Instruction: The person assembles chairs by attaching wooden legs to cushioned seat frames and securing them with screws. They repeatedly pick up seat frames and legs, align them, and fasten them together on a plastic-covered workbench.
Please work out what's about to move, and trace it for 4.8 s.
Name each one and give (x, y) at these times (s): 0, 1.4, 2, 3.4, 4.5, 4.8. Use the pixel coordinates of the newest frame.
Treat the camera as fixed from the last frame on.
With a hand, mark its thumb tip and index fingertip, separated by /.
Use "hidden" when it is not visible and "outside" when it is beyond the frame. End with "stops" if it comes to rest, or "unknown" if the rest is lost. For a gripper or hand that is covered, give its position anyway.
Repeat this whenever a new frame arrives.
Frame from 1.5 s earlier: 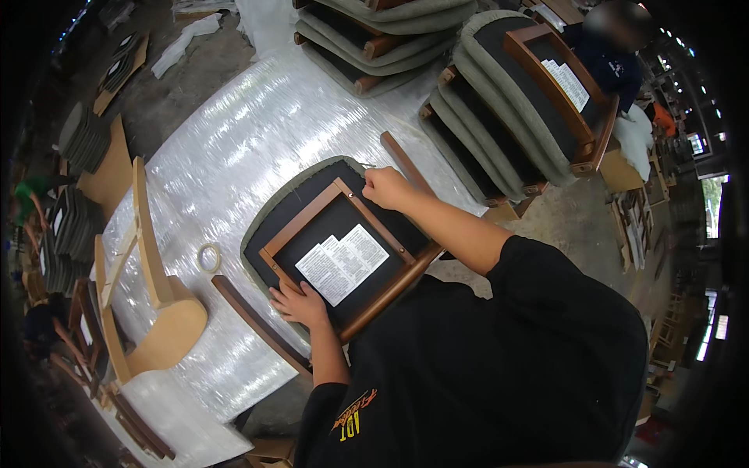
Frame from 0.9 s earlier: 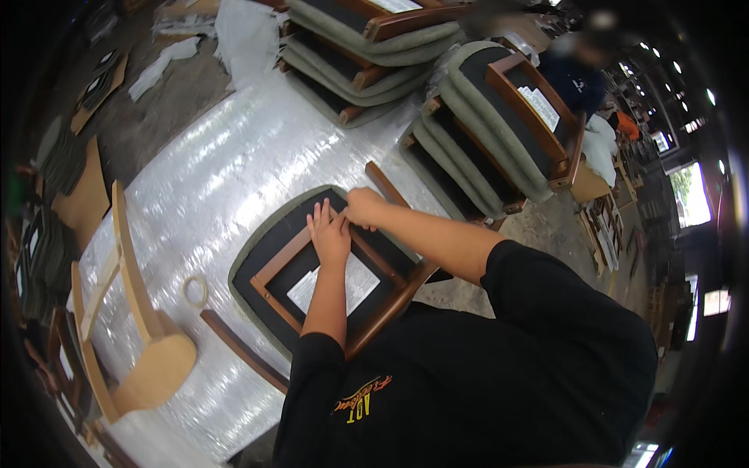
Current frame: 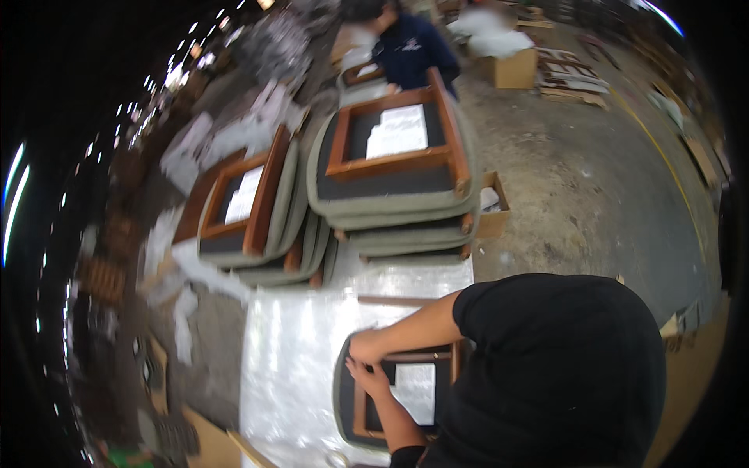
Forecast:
green cushioned seat with wooden frame: (398, 391) (396, 403) (393, 404) (393, 416) (387, 409) (388, 402)
small metal hex key: hidden (359, 431) (363, 439) (415, 435) hidden hidden
left hand: (375, 357)/(354, 352) (378, 419)/(361, 435) (382, 421)/(362, 435) (416, 451)/(408, 447) (427, 434)/(427, 435) (421, 431)/(419, 424)
right hand: (370, 361)/(368, 357) (363, 430)/(371, 425) (370, 442)/(365, 441) (415, 435)/(427, 428) (414, 449)/(427, 445) (411, 439)/(420, 440)

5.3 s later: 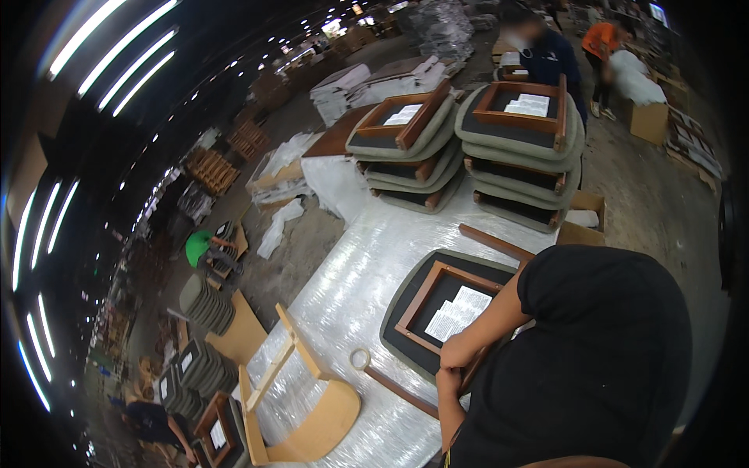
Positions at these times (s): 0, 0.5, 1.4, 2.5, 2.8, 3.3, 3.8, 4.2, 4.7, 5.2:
small metal hex key: hidden hidden (474, 295) hidden hidden hidden hidden (457, 237) stops
left hand: (457, 360)/(453, 362) (456, 361)/(454, 360) (464, 364)/(425, 373) (505, 291)/(497, 280) (503, 287)/(502, 282) (505, 286)/(502, 278) (406, 305)/(402, 301) (399, 301)/(392, 305) (397, 298)/(390, 300) (437, 375)/(419, 378)
right hand: (450, 371)/(451, 363) (451, 377)/(456, 373) (479, 288)/(483, 289) (501, 290)/(508, 292) (508, 286)/(506, 288) (505, 285)/(505, 281) (489, 262)/(486, 249) (491, 352)/(488, 338) (490, 342)/(487, 336) (542, 263)/(544, 249)

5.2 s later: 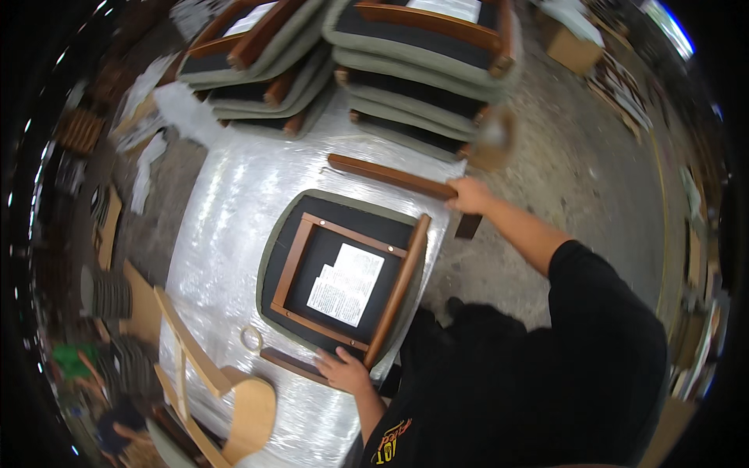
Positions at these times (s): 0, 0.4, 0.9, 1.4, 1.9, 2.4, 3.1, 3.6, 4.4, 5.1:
dark brown wooden chair leg: (398, 179) (458, 174) (417, 209) (418, 208) (423, 197) (423, 193) (423, 195) (424, 201) (417, 102) (387, 163)
dark brown wooden chair leg: (295, 366) (301, 366) (311, 375) (314, 374) (277, 435) (343, 393) (347, 387) (349, 384) outside (314, 369)
left hand: (338, 351)/(319, 355) (331, 356)/(324, 356) (339, 390)/(353, 390) (366, 387)/(356, 397) (349, 467)/outside (357, 384)/(339, 384) (366, 383)/(342, 378) (372, 385)/(347, 377) (326, 452)/(320, 452) (361, 382)/(333, 387)
right hand: (447, 208)/(449, 188) (457, 190)/(454, 171) (420, 217)/(415, 200) (421, 228)/(410, 206) (422, 217)/(415, 199) (421, 212)/(417, 192) (422, 213)/(417, 194) (420, 223)/(414, 199) (453, 151)/(453, 124) (411, 187)/(409, 165)

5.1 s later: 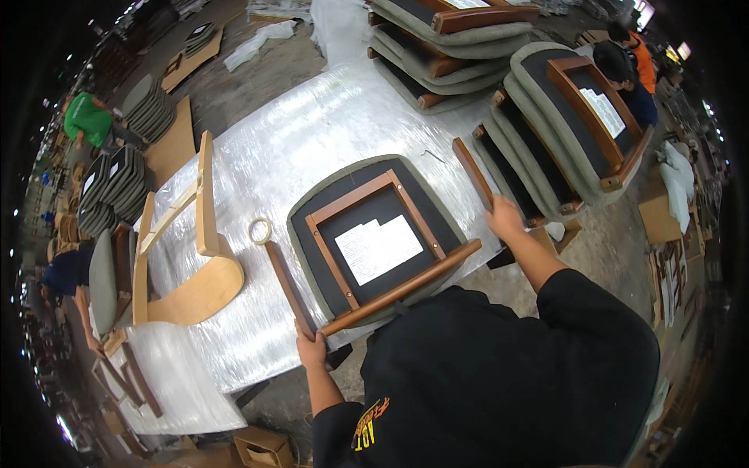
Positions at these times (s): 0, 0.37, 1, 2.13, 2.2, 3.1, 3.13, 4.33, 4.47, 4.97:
green cushioned seat with wooden frame: (374, 242) (373, 240) (608, 72) (615, 64) (614, 67) (597, 97) (597, 95) (605, 97) stops
left hand: (319, 332)/(293, 318) (304, 320)/(291, 319) (482, 166)/(469, 135) (579, 64)/(550, 38) (590, 76)/(555, 44) (592, 97)/(559, 72) (590, 97)/(557, 74) unknown
right hand: (481, 212)/(492, 196) (413, 232)/(430, 229) (683, 89)/(694, 97) (648, 45)/(655, 58) (646, 49)/(646, 63) (627, 80)/(630, 90) (627, 81)/(629, 90) (239, 253)/(249, 247) (220, 217)/(235, 208) (206, 202)/(217, 207)

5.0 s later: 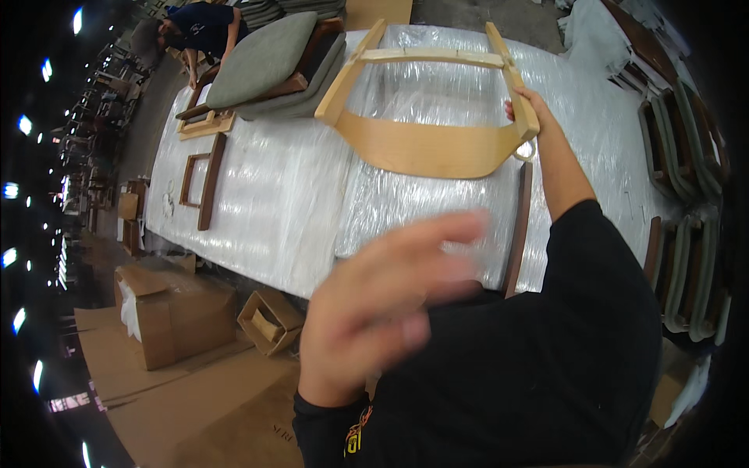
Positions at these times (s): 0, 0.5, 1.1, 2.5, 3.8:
light wooden chair back frame: (427, 103) (392, 125) (386, 160) (263, 208) (271, 202)
left hand: (418, 331)/(449, 271) (402, 213)/(425, 226) (355, 261)/(364, 255) (291, 281)/(285, 282) (290, 293)/(286, 296)
right hand: (513, 86)/(508, 97) (441, 153)/(460, 151) (448, 132)/(455, 139) (359, 165)/(366, 154) (310, 161)/(323, 150)

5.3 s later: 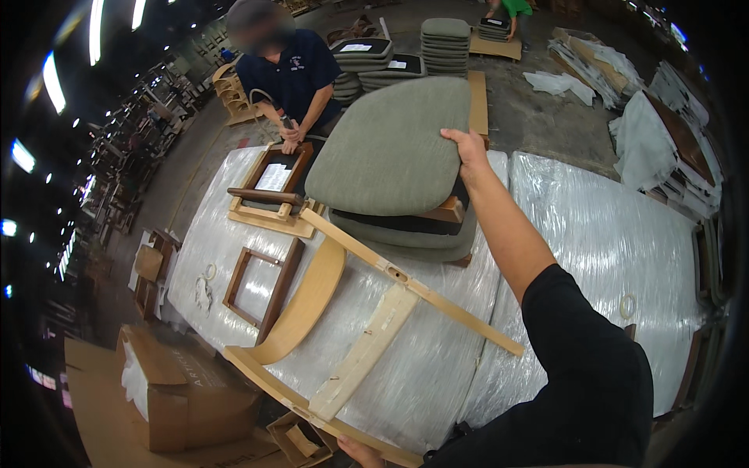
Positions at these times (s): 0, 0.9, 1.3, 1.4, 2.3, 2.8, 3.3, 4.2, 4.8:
light wooden chair back frame: (345, 333) (362, 345) stops
green cushioned seat with wooden frame: (390, 146) (351, 379) (280, 318) (281, 317) (287, 324) (294, 320) (279, 335) (288, 352) (288, 352)
left hand: (341, 435)/(338, 436) (183, 465)/(196, 428) (174, 437)/(192, 409) (178, 432)/(197, 405) (200, 413)/(195, 400) (226, 340)/(206, 329) (243, 368)/(209, 354) outside (278, 389)/(268, 387)
right hand: (445, 132)/(446, 126) (507, 127)/(449, 115) (351, 176)/(351, 216) (344, 188)/(347, 227) (423, 301)/(421, 303) (599, 339)/(593, 339) (553, 297)/(549, 312) (554, 293)/(552, 299) (422, 418)/(440, 404)

